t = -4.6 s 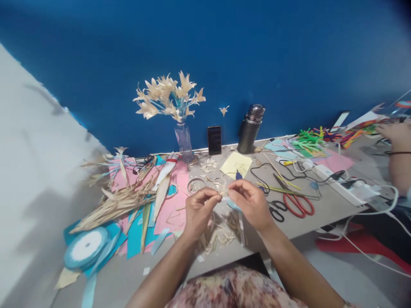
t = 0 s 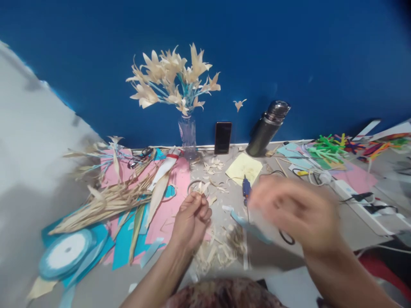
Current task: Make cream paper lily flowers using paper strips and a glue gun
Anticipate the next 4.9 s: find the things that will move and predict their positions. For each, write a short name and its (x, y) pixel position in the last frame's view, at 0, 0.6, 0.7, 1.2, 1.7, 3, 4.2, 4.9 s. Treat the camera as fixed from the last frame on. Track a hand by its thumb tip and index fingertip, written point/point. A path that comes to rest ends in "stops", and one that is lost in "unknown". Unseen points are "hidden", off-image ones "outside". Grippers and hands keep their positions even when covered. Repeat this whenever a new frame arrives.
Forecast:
cream lily flower on a thin stem: (204, 188) (195, 186) (195, 185) (197, 185) (204, 199) (218, 216) stops
small cream paper petal: hidden hidden (221, 160) (222, 164) (220, 205) (232, 224) (225, 216) (228, 216)
left hand: (204, 195)/(200, 202) (195, 188)/(192, 196) (195, 189)/(192, 197) (197, 189)/(195, 196) (204, 205)/(202, 207) (221, 227)/(215, 232) (226, 231)/(225, 234) (224, 231)/(224, 228)
right hand: (253, 193)/(250, 193) (223, 161)/(222, 160) (223, 161)/(222, 162) (219, 162)/(222, 166) (228, 202)/(217, 206) (232, 224)/(231, 229) (224, 219)/(227, 220) (222, 220)/(228, 214)

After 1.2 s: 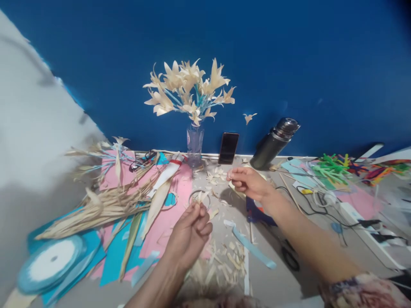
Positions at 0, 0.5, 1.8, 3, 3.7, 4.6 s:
cream lily flower on a thin stem: (202, 198) (211, 217) (227, 239) (227, 239) (226, 237) (226, 260)
small cream paper petal: (229, 177) (228, 225) (242, 250) (232, 237) (236, 238) (240, 268)
left hand: (204, 204)/(200, 210) (212, 224)/(207, 224) (230, 253)/(222, 256) (236, 258)/(233, 261) (234, 258)/(232, 253) (228, 270)/(229, 276)
right hand: (227, 175)/(228, 179) (237, 223)/(225, 226) (242, 250)/(241, 256) (232, 241)/(234, 242) (230, 242)/(235, 234) (227, 275)/(233, 259)

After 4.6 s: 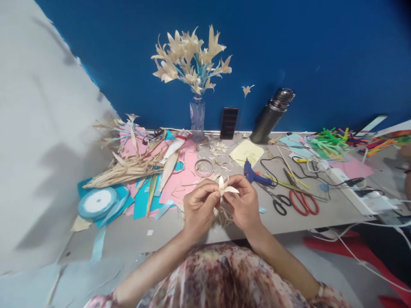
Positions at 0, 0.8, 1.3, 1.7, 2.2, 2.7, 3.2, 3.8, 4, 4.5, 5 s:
cream lily flower on a thin stem: (222, 186) (222, 182) (217, 183) (223, 185) (227, 185) (227, 183) (228, 187) (227, 187) (228, 186) stops
left hand: (223, 190)/(224, 195) (222, 185)/(222, 193) (223, 189)/(223, 196) (227, 190)/(226, 200) (229, 189)/(226, 199) (229, 189)/(225, 197) (231, 194)/(226, 198) (228, 194)/(227, 201) (228, 193)/(228, 199) (231, 191)/(227, 196) (234, 193)/(227, 198)
right hand: (222, 191)/(227, 188) (224, 190)/(226, 191) (221, 191)/(220, 185) (225, 191)/(226, 189) (232, 188)/(236, 185) (236, 189)/(234, 191) (236, 195)/(236, 197) (240, 192)/(241, 192) (238, 196)/(238, 197) (237, 191)/(238, 192) (238, 191)/(239, 193)

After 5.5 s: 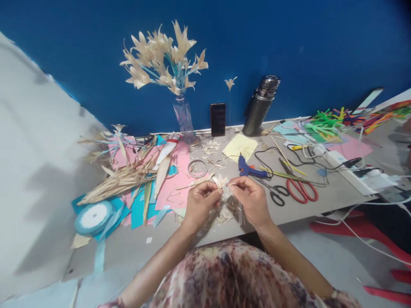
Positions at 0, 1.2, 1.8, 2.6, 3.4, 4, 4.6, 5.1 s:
cream lily flower on a thin stem: (221, 182) (220, 178) (221, 144) (231, 134) (235, 135) (247, 143) stops
small cream paper petal: (225, 190) (225, 183) (224, 152) (234, 145) (242, 146) (253, 150) (258, 151) (257, 151)
blue hot glue gun: (246, 169) (246, 169) (244, 167) (277, 148) (274, 154) (274, 145) (279, 143) (278, 142)
left hand: (224, 191)/(218, 195) (229, 182)/(218, 187) (225, 149)/(218, 152) (235, 140)/(226, 142) (243, 140)/(232, 141) (254, 148)/(245, 151) stops
right hand: (230, 186)/(232, 187) (228, 189)/(220, 182) (250, 175)/(248, 166) (276, 155)/(264, 156) (272, 161)/(260, 162) (260, 149)/(260, 150) (262, 150)/(265, 147) (264, 148)/(266, 146)

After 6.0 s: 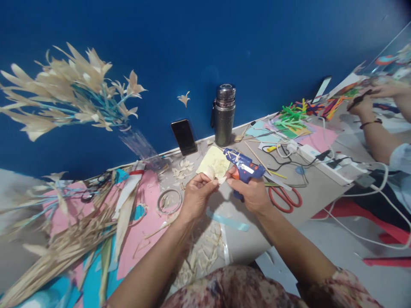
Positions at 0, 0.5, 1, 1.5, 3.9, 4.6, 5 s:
cream lily flower on a thin stem: (212, 174) (210, 172) (210, 172) (210, 174) (183, 170) (188, 172) (205, 195)
small cream paper petal: (222, 180) (220, 178) (221, 179) (218, 179) (195, 177) (198, 178) (211, 208)
blue hot glue gun: (243, 167) (243, 166) (240, 167) (233, 170) (230, 195) (220, 188) (209, 221)
left hand: (221, 181)/(212, 186) (217, 179)/(209, 184) (220, 179)/(211, 185) (218, 183)/(210, 187) (194, 173)/(189, 179) (197, 176)/(189, 182) (213, 205)/(209, 202)
right hand: (227, 179)/(228, 177) (226, 180)/(228, 176) (223, 180)/(226, 178) (220, 183)/(223, 184) (220, 205)/(230, 206) (224, 195)/(223, 188) (215, 207)/(208, 206)

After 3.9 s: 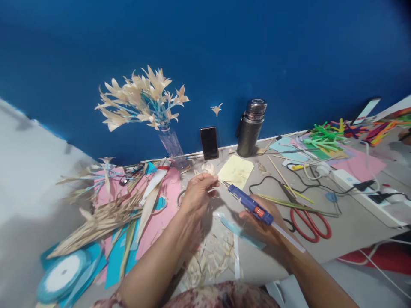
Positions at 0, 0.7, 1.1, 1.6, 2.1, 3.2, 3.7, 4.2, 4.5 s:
cream lily flower on a thin stem: (209, 172) (215, 174) (231, 198) (226, 214) (228, 212) (229, 214) (229, 223) (225, 226) (221, 225)
small cream paper petal: (219, 181) (224, 182) (235, 211) (230, 226) hidden hidden hidden hidden hidden
blue hot glue gun: (250, 204) (238, 197) (234, 223) stops
left hand: (220, 176)/(213, 181) (224, 179)/(214, 184) (239, 208)/(233, 206) (239, 227)/(224, 224) (233, 223)/(228, 226) (238, 232)/(230, 227) (239, 239)/(228, 232) (237, 244)/(226, 238) (230, 242)/(222, 234)
right hand: (240, 213)/(249, 217) (241, 205)/(241, 198) (240, 211)/(233, 208) (248, 219)/(242, 224) (240, 216)/(243, 217) (244, 216)/(250, 225) (249, 225)/(248, 236) (246, 228)/(243, 236) (243, 229)/(239, 231)

